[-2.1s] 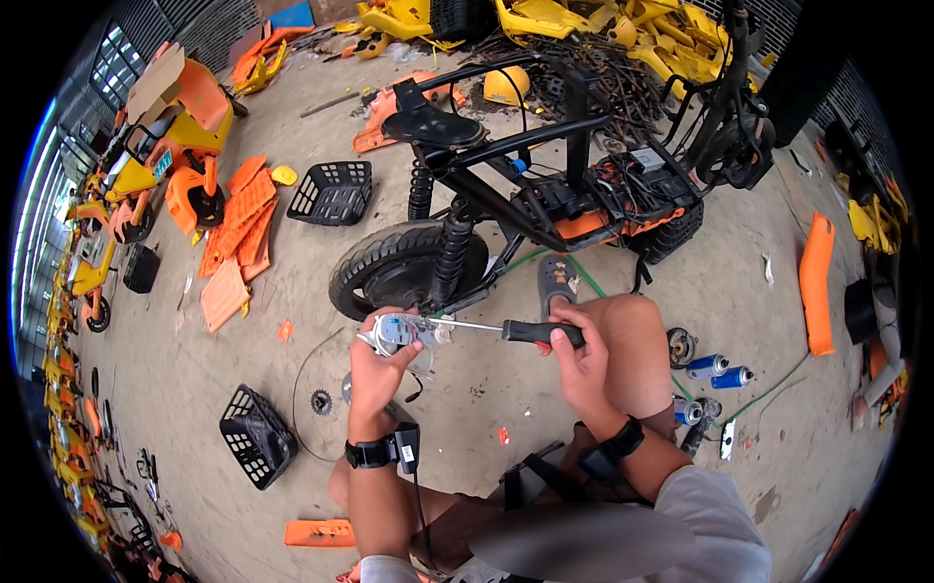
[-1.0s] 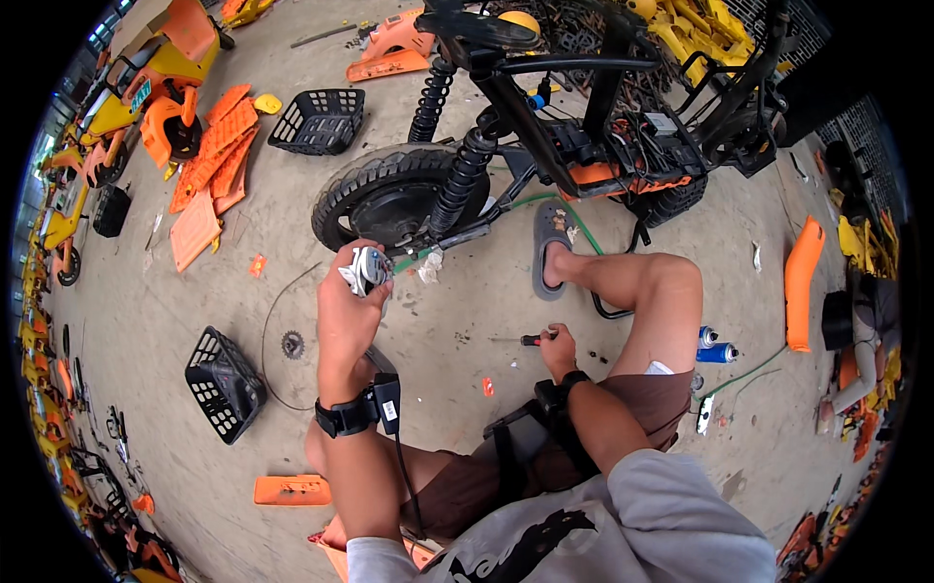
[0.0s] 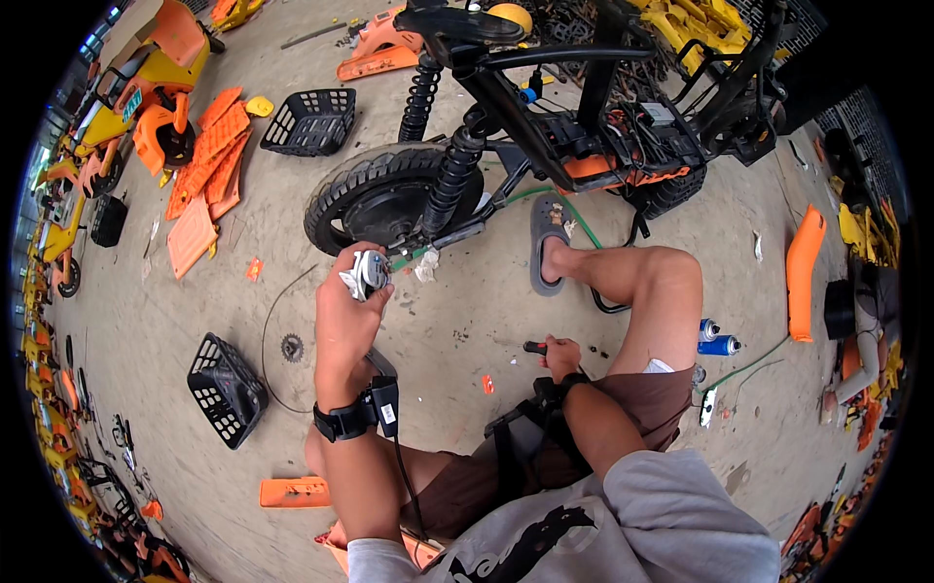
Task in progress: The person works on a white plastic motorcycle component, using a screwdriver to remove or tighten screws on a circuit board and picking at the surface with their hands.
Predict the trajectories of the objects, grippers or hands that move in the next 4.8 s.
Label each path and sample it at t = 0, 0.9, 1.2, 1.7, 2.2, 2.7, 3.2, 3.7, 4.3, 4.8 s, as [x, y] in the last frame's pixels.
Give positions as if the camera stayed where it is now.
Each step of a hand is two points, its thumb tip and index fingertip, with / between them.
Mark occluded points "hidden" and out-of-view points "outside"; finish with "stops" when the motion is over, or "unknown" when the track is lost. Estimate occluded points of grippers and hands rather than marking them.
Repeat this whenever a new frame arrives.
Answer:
white plastic housing with circuit board: [366, 274] [365, 284] [367, 268] [352, 259] [353, 258] [359, 246] [369, 230] [364, 232] [345, 244] [343, 255]
screwdriver with black handle and red cap: [534, 347] [518, 280] [476, 258] [429, 240] [427, 222] [413, 224] [433, 221] [430, 244] [425, 279] [418, 316]
left hand: [390, 291]/[375, 254] [371, 306]/[352, 228] [374, 278]/[353, 211] [374, 266]/[346, 210] [361, 261]/[344, 214] [396, 250]/[371, 214] [396, 238]/[367, 205] [383, 255]/[348, 212] [347, 257]/[312, 225] [336, 259]/[313, 223]
right hand: [548, 333]/[547, 345] [512, 248]/[511, 223] [432, 238]/[418, 210] [397, 261]/[388, 220] [396, 229]/[397, 208] [393, 238]/[397, 218] [402, 234]/[403, 205] [402, 247]/[394, 216] [401, 281]/[389, 266] [402, 322]/[368, 302]

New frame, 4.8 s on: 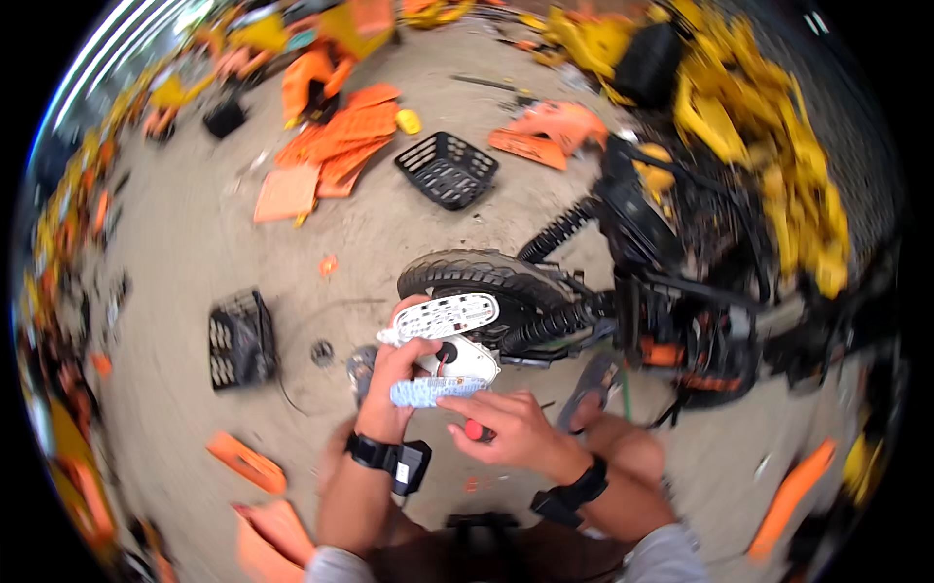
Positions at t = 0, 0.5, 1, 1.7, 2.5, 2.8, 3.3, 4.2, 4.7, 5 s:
white plastic housing with circuit board: [445, 347] [453, 344] [450, 341] [446, 336] [444, 332] [439, 346] [439, 354] [433, 358] [455, 373] [460, 375]
screwdriver with black handle and red cap: [479, 431] [484, 431] [484, 431] [492, 419] [506, 404] [481, 424] [477, 438] [486, 417] [516, 384] [523, 401]
left hand: [437, 346]/[431, 299] [444, 328]/[440, 293] [438, 328]/[436, 292] [434, 324]/[438, 294] [426, 327]/[422, 294] [421, 342]/[415, 301] [402, 311]/[430, 310] [388, 317]/[421, 314] [420, 325]/[451, 333] [421, 324]/[467, 334]
right hand: [461, 426]/[447, 400] [463, 430]/[448, 379] [466, 433]/[449, 383] [472, 420]/[461, 378] [484, 400]/[481, 370] [459, 427]/[447, 387] [455, 440]/[442, 390] [467, 406]/[472, 388] [484, 383]/[485, 379] [487, 377]/[485, 383]

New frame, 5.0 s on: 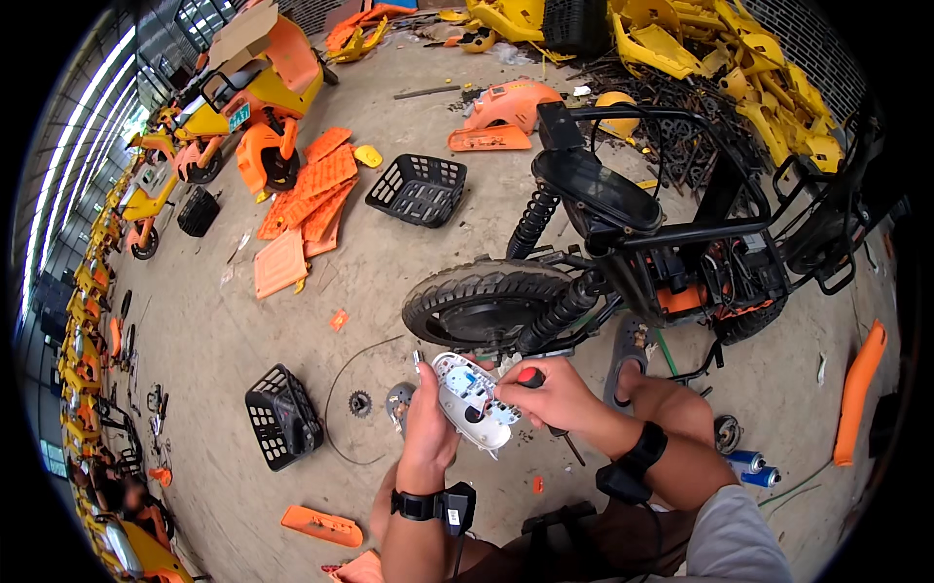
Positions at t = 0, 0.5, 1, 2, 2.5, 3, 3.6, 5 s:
white plastic housing with circuit board: [473, 399] [474, 401] [475, 397] [469, 403] [468, 406] [451, 399] [454, 396] [470, 377]
screwdriver with black handle and red cap: [543, 405] [544, 419] [542, 420] [536, 388] [537, 394] [539, 419] [536, 420] [542, 429]
left hand: [419, 363]/[468, 356] [434, 361]/[475, 358] [485, 391]/[478, 360] [473, 397]/[475, 369] [473, 396]/[477, 371] [435, 382]/[437, 355] [433, 373]/[437, 351] [445, 369]/[448, 330]
right hand: [499, 393]/[501, 399] [497, 390]/[499, 396] [499, 384]/[502, 392] [493, 393]/[507, 386] [491, 393]/[506, 388] [499, 394]/[492, 392] [497, 400]/[492, 392] [518, 380]/[516, 388]

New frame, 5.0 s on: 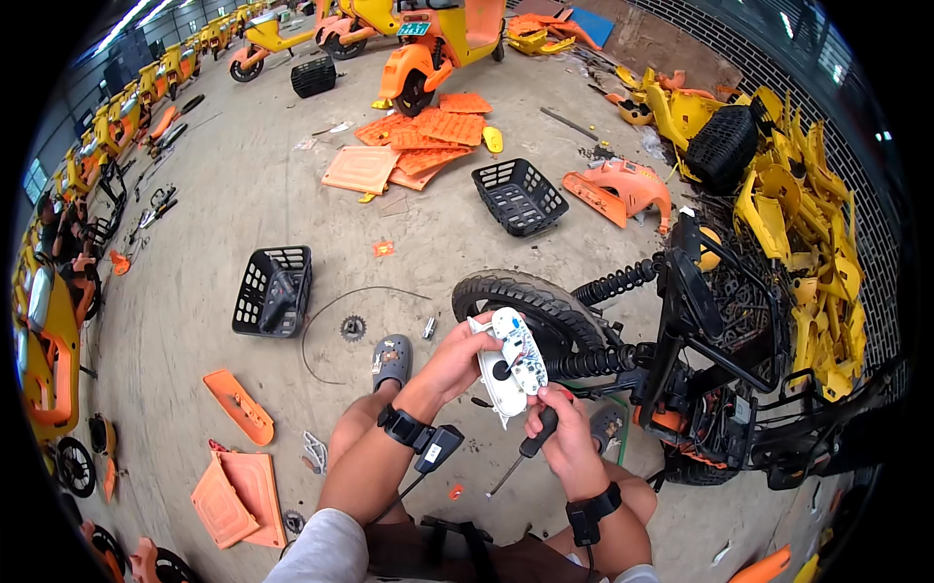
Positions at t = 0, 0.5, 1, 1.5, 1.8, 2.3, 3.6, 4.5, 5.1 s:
white plastic housing with circuit board: [511, 363] [510, 363] [513, 363] [513, 364] [517, 369] [525, 372] stops
screwdriver with black handle and red cap: [536, 437] [536, 435] [540, 431] [544, 429] [555, 424] [570, 420] [575, 411] [581, 410] [573, 415]
left hand: [500, 343]/[518, 317] [495, 328]/[517, 313] [494, 324]/[510, 310] [489, 324]/[505, 316] [495, 331]/[504, 320] [499, 347]/[503, 334] [496, 361]/[498, 349] [498, 350]/[499, 339] [497, 350]/[498, 340]
right hand: [544, 388]/[536, 393] [547, 388]/[539, 388] [555, 381]/[546, 390] [558, 382]/[548, 383] [562, 379]/[553, 379] [576, 373]/[566, 372] [570, 368]/[562, 365] [569, 370]/[562, 370] [561, 370]/[555, 370]

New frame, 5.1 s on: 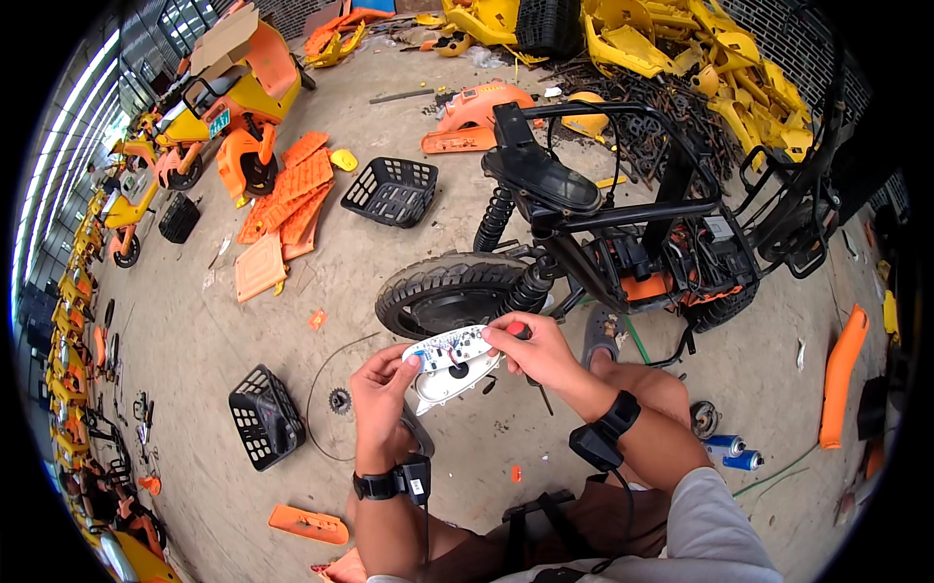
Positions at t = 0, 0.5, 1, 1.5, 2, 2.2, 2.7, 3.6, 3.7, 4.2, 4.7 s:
screwdriver with black handle and red cap: [530, 364] [530, 364] [532, 361] [531, 362] [530, 362] [531, 362] [531, 367] [531, 369] [531, 369] [527, 368] [542, 342]
left hand: [416, 358]/[414, 347] [409, 354]/[413, 343] [409, 361]/[412, 343] [414, 375]/[414, 341] [411, 375]/[414, 345] [412, 376]/[414, 344] [417, 377]/[420, 346] [415, 381]/[421, 347] [416, 380]/[420, 348] [418, 381]/[421, 349] [434, 372]/[436, 351]
right hand: [486, 333]/[485, 336] [486, 333]/[486, 339] [487, 328]/[488, 335] [489, 326]/[489, 335] [489, 327]/[488, 335] [490, 327]/[489, 335] [488, 328]/[489, 336] [491, 327]/[490, 335] [492, 327]/[490, 336] [490, 324]/[489, 333] [506, 333]/[502, 324]

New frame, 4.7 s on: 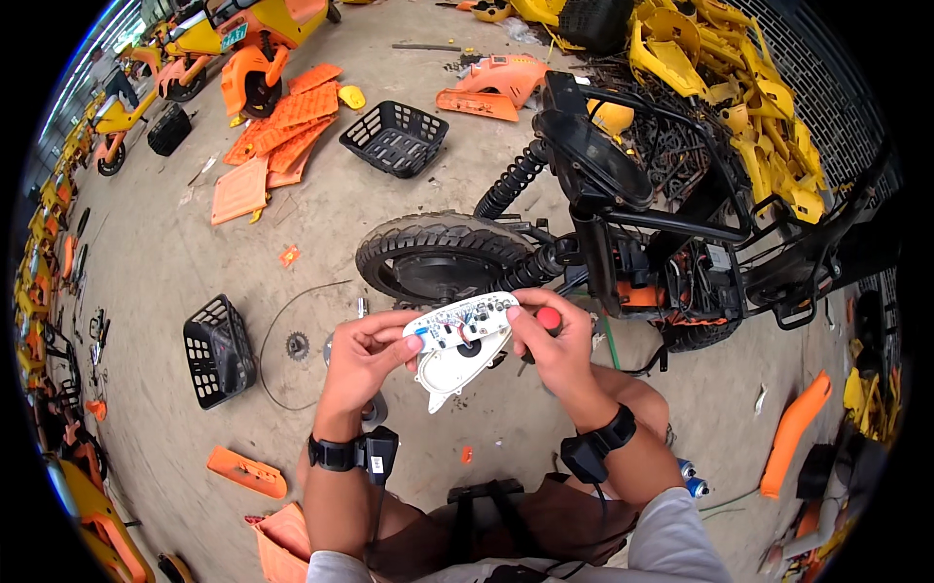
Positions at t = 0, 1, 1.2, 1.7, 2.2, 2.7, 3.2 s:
screwdriver with black handle and red cap: [544, 329] [542, 332] [542, 330] [542, 331] [538, 338] [528, 343] [523, 322]
left hand: [419, 338]/[425, 315] [416, 347]/[423, 320] [418, 347]/[423, 321] [418, 350]/[422, 321] [417, 344]/[421, 322] [413, 339]/[417, 322] [438, 353]/[445, 340]
right hand: [508, 311]/[504, 300] [511, 303]/[506, 298] [510, 302]/[506, 295] [509, 307]/[503, 294] [510, 303]/[505, 298] [505, 298]/[499, 300] [484, 315]/[482, 311]

